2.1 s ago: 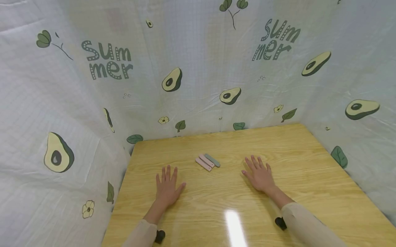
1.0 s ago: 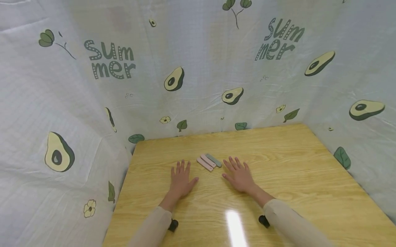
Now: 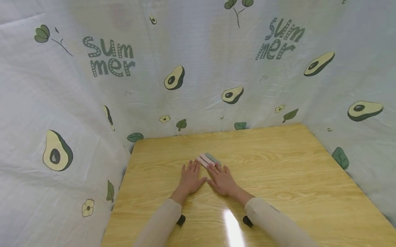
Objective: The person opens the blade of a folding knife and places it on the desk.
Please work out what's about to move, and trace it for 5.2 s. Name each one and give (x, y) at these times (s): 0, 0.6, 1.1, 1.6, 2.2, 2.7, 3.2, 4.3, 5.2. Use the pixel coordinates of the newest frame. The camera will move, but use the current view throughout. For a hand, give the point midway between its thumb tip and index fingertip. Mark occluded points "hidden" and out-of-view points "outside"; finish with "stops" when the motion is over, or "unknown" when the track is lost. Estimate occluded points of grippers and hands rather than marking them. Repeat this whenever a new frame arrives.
pink folding knife: (204, 163) (204, 163) (203, 168) (204, 170) (204, 170) (206, 173) (206, 177) (207, 176) (212, 181)
left hand: (204, 171) (207, 172) (207, 179) (208, 182) (198, 174) (199, 177) (199, 180) (200, 179) (205, 179)

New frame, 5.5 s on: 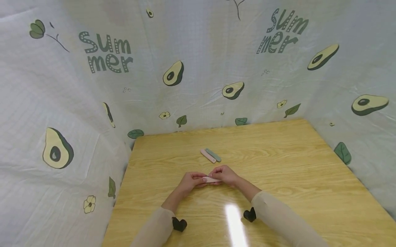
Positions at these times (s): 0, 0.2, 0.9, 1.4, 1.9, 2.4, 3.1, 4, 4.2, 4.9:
left hand: (207, 180) (208, 181) (207, 182) (207, 182) (208, 183) (208, 183) (208, 182) (205, 182) (203, 181) (198, 176)
right hand: (211, 178) (211, 179) (211, 175) (209, 177) (209, 178) (209, 178) (211, 176) (218, 169) (220, 168) (229, 167)

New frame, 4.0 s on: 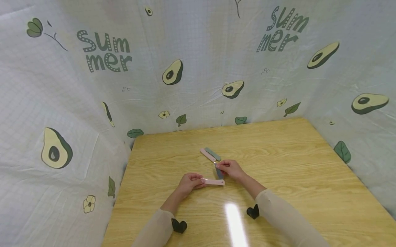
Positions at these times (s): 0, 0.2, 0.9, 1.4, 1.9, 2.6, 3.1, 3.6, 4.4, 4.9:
pink folding knife: (213, 182) (212, 181) (211, 174) (209, 169) (209, 169) (208, 167) (210, 170) (213, 172) stops
left hand: (205, 182) (203, 181) (198, 176) (195, 172) (195, 172) (193, 172) (195, 174) (198, 173) (197, 173) (193, 170)
right hand: (218, 169) (220, 168) (229, 167) (228, 167) (228, 169) (228, 165) (233, 165) (237, 167) stops

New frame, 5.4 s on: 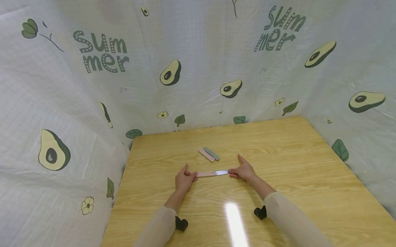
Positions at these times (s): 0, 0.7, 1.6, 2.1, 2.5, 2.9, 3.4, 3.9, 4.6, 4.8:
pink folding knife: (207, 155) (207, 155) (207, 155) (207, 155) (205, 156) (205, 156) (203, 159) (205, 163) (211, 165) (212, 166)
left hand: (192, 170) (189, 168) (194, 154) (201, 153) (203, 154) (204, 155) (202, 157) (201, 159) (207, 163) (207, 165)
right hand: (236, 164) (236, 163) (216, 158) (213, 158) (212, 159) (211, 159) (211, 159) (213, 161) (220, 158) (218, 160)

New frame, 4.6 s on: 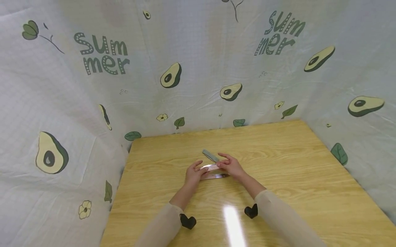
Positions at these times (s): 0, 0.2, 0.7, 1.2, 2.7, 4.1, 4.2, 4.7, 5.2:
pink folding knife: (210, 167) (212, 169) (212, 172) (215, 177) (215, 179) (216, 180) (215, 179) (212, 176) (212, 169)
left hand: (206, 166) (207, 168) (208, 170) (210, 173) (210, 176) (208, 178) (207, 177) (201, 175) (198, 171)
right hand: (219, 161) (218, 163) (217, 167) (213, 175) (212, 174) (217, 165) (220, 163) (227, 163) (230, 163)

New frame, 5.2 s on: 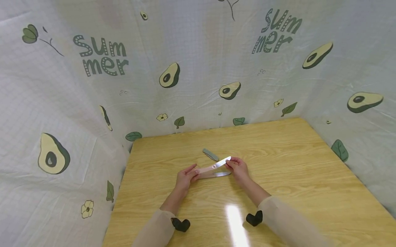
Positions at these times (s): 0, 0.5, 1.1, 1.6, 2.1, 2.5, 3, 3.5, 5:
left hand: (198, 170) (196, 169) (194, 167) (195, 166) (192, 167) (191, 167) (190, 167) (191, 167) (198, 156)
right hand: (230, 162) (229, 164) (230, 163) (233, 163) (232, 163) (231, 162) (231, 162) (231, 163) (223, 153)

